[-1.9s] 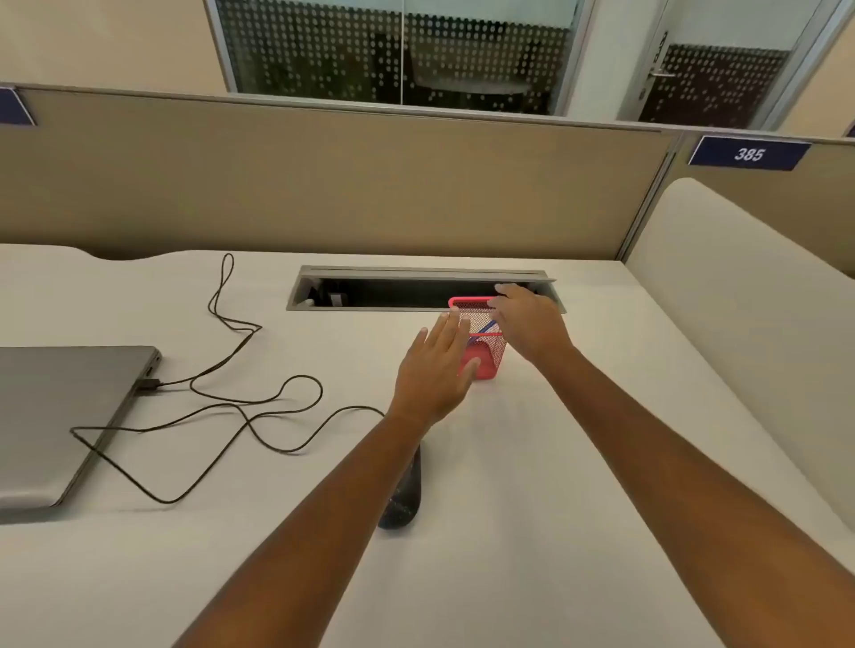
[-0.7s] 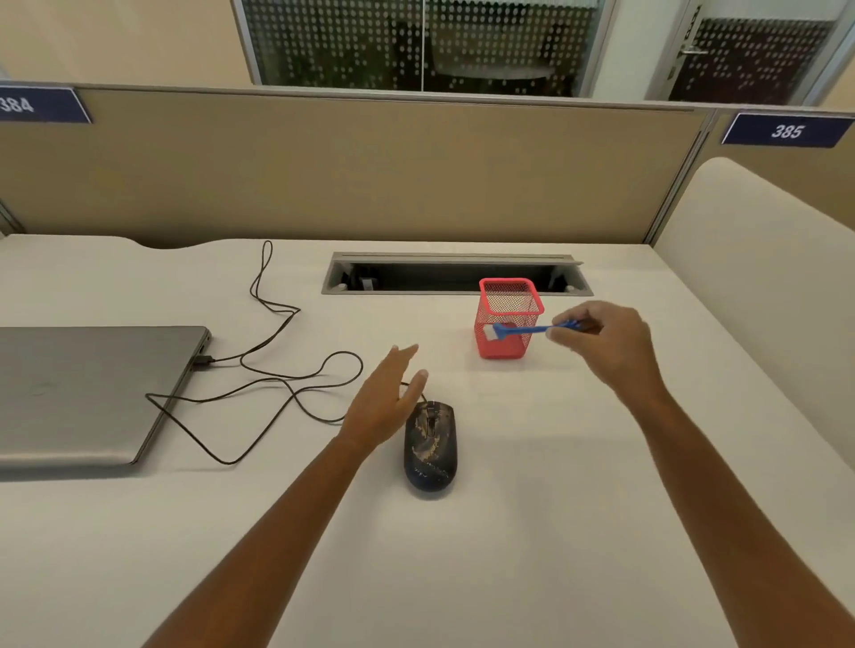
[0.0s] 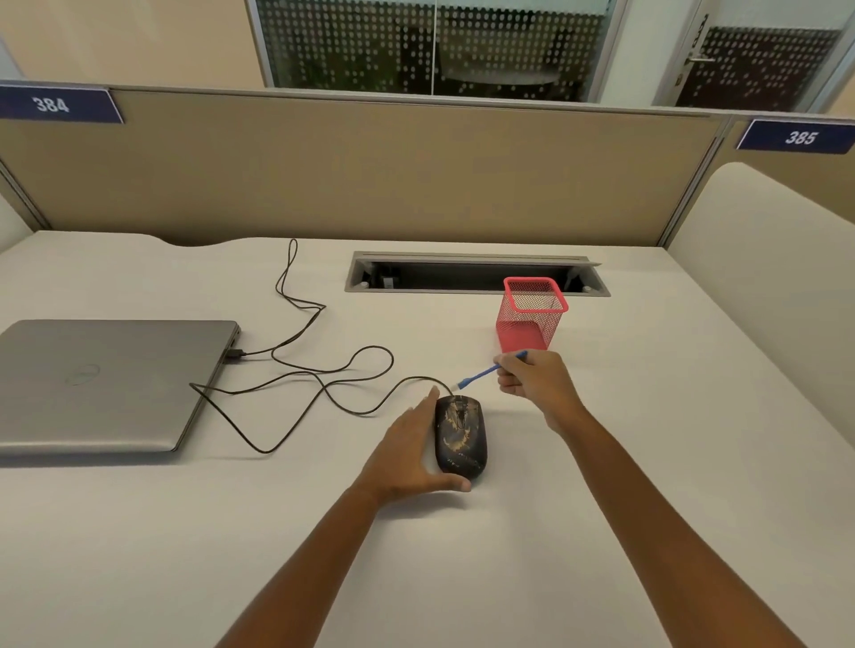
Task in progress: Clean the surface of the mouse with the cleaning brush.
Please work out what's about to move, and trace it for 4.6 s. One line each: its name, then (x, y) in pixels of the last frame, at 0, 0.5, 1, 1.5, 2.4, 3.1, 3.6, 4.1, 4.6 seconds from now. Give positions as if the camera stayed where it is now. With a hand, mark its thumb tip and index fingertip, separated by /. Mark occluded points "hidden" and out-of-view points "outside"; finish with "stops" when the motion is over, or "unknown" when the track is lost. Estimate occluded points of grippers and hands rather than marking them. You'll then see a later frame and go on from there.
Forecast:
small blue cleaning brush: (490, 370) (483, 357) (471, 368) (482, 362) (473, 366) (507, 381) (515, 374) (498, 398) (504, 425)
right hand: (500, 356)/(493, 364) (491, 335)/(488, 347) (477, 345)/(475, 358) (485, 342)/(487, 350) (479, 337)/(478, 346) (523, 362)/(511, 370) (532, 357)/(523, 363) (511, 392)/(497, 391) (520, 423)/(505, 422)

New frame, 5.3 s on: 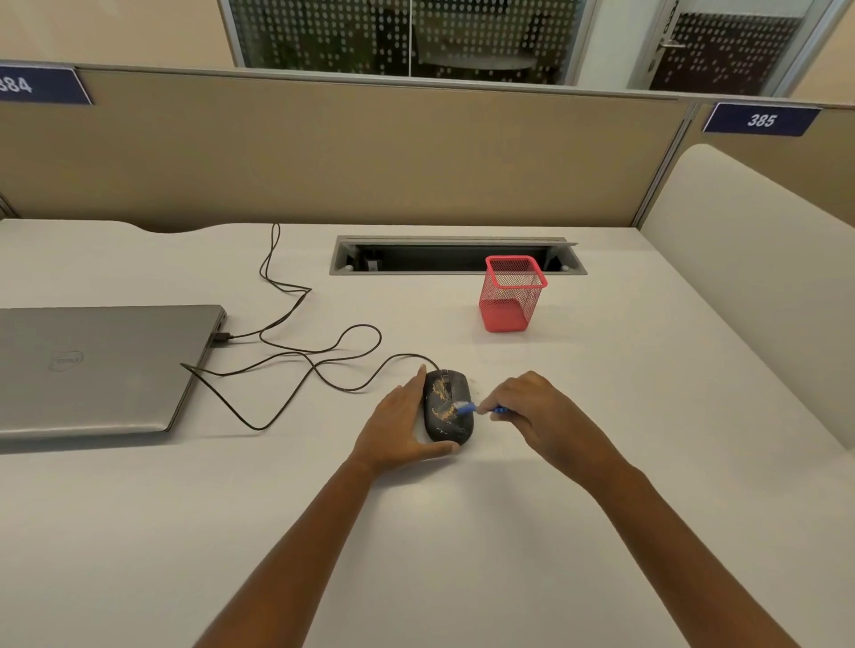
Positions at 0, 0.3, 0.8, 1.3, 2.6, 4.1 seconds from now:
small blue cleaning brush: (484, 409) (482, 399) (476, 423) (466, 429) (448, 375) (428, 349)
right hand: (493, 406)/(478, 403) (496, 408)/(479, 403) (493, 440)/(480, 425) (484, 442)/(471, 430) (457, 368)/(447, 364) (428, 339)/(417, 333)

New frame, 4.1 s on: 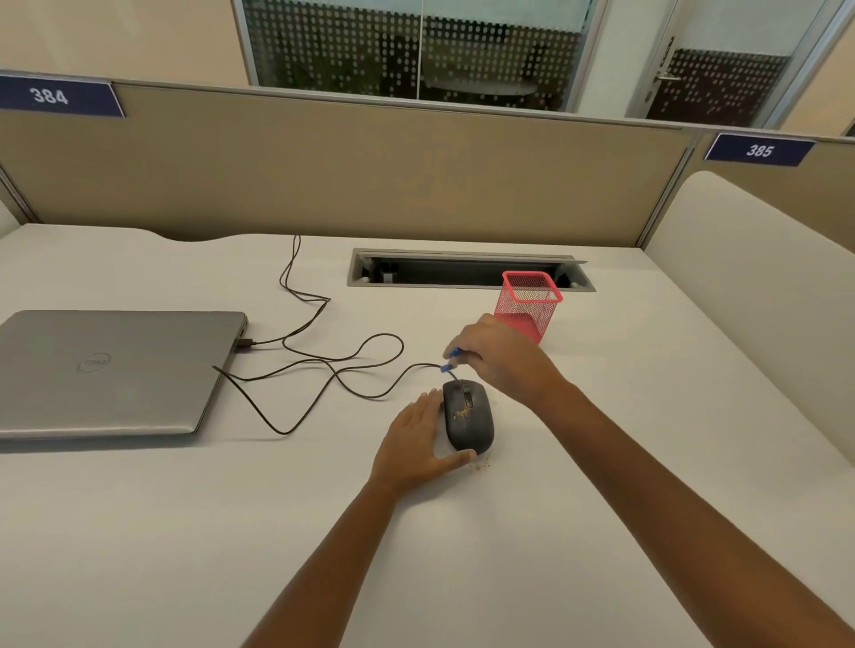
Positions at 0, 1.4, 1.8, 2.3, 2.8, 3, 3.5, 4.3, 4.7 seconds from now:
small blue cleaning brush: (453, 358) (495, 397) (484, 378) (484, 384) (480, 352) (470, 364) (492, 378) (478, 429) (479, 430)
left hand: (482, 449)/(441, 386) (479, 453)/(446, 388) (479, 452)/(443, 388) (478, 452)/(443, 390) (478, 452)/(443, 389) (477, 452)/(442, 388) (477, 453)/(442, 388) (477, 452)/(442, 395) (468, 461)/(446, 391)
right hand: (455, 349)/(442, 343) (503, 380)/(493, 380) (491, 360)/(483, 359) (491, 360)/(484, 360) (485, 339)/(477, 336) (476, 350)/(468, 350) (499, 359)/(490, 358) (484, 421)/(477, 432) (496, 442)/(484, 438)

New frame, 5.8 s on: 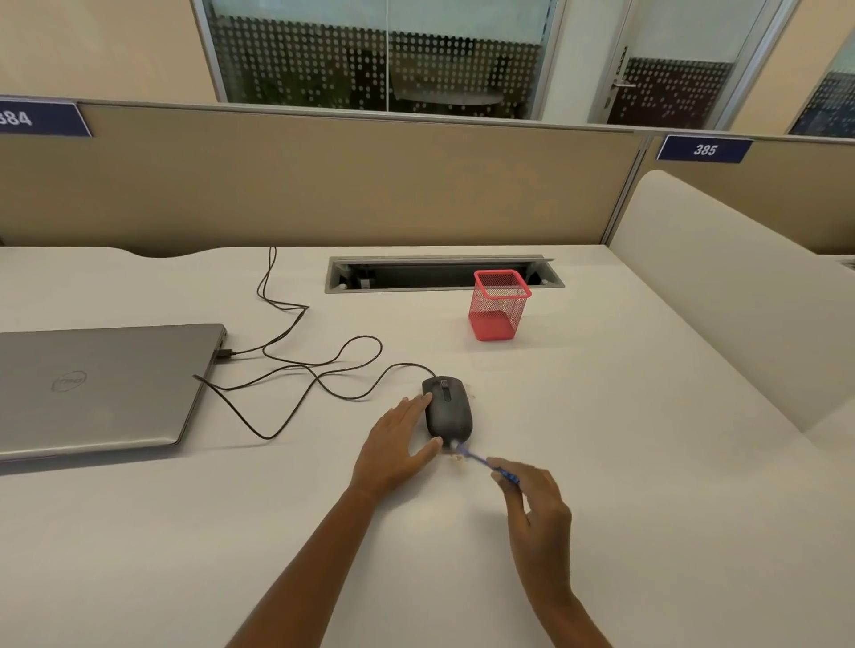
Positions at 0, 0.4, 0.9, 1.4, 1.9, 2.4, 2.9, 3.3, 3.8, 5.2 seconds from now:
small blue cleaning brush: (485, 464) (501, 455) (481, 452) (480, 445) (488, 355) (475, 348) (491, 364) (504, 394) (495, 382) (443, 361)
right hand: (492, 474)/(488, 460) (510, 468)/(508, 450) (489, 461)/(484, 451) (486, 438)/(480, 442) (499, 348)/(495, 345) (486, 334)/(476, 337) (503, 348)/(492, 352) (520, 388)/(512, 390) (511, 382)/(499, 377) (450, 353)/(437, 346)

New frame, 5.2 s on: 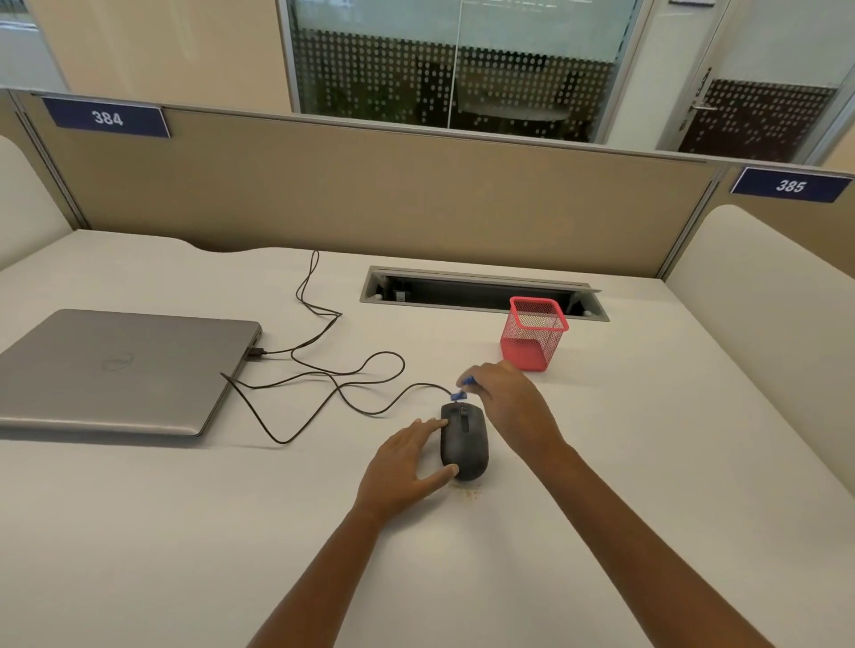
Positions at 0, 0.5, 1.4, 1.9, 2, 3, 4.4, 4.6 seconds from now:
small blue cleaning brush: (464, 390) (465, 442) (447, 404) (459, 384) (462, 407) (469, 395) (473, 465) (476, 484)
left hand: (457, 466)/(446, 420) (455, 467)/(437, 422) (460, 466)/(434, 417) (460, 466)/(434, 409) (460, 465)/(434, 410) (461, 466)/(433, 411) (426, 457)/(446, 420) (424, 458)/(444, 419)
right hand: (472, 383)/(459, 373) (479, 421)/(459, 419) (448, 403)/(436, 390) (468, 361)/(470, 368) (468, 382)/(471, 390) (477, 378)/(482, 387) (485, 477)/(473, 471) (482, 480)/(477, 487)

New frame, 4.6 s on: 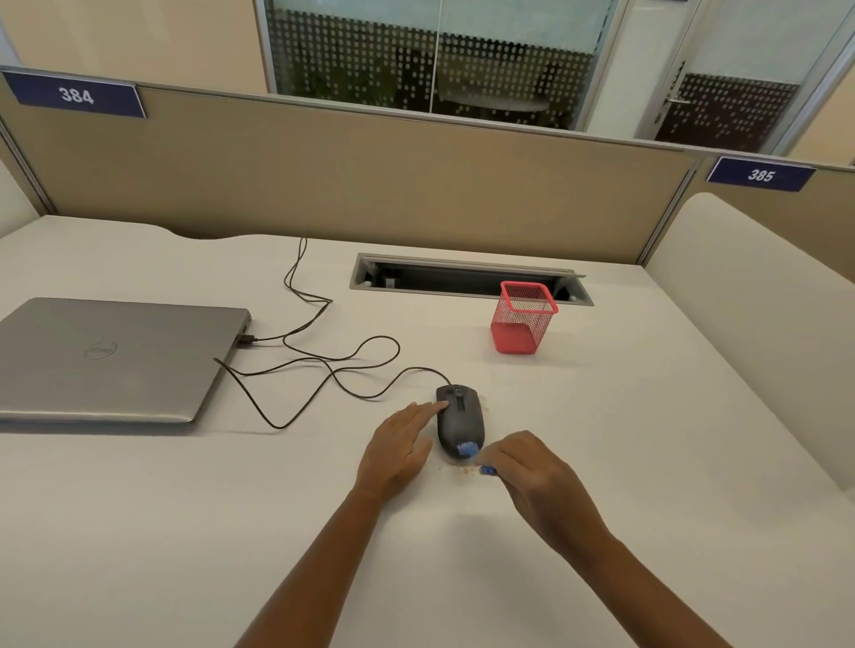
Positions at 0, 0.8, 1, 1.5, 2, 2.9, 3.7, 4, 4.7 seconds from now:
small blue cleaning brush: (477, 458) (469, 479) (509, 476) (490, 384) (538, 419) (469, 367) (446, 391) (480, 427) (510, 426)
left hand: (422, 438)/(440, 401) (420, 438)/(438, 402) (419, 442)/(441, 402) (443, 434)/(446, 402) (450, 439)/(446, 399) (454, 438)/(421, 386) (457, 444)/(436, 392) (454, 455)/(444, 397) (450, 449)/(445, 400)
right hand: (484, 454)/(477, 462) (488, 483)/(476, 497) (518, 494)/(508, 488) (504, 380)/(495, 377) (554, 420)/(542, 412) (481, 362)/(472, 356) (454, 387)/(439, 381) (483, 411)/(469, 412) (520, 428)/(514, 422)

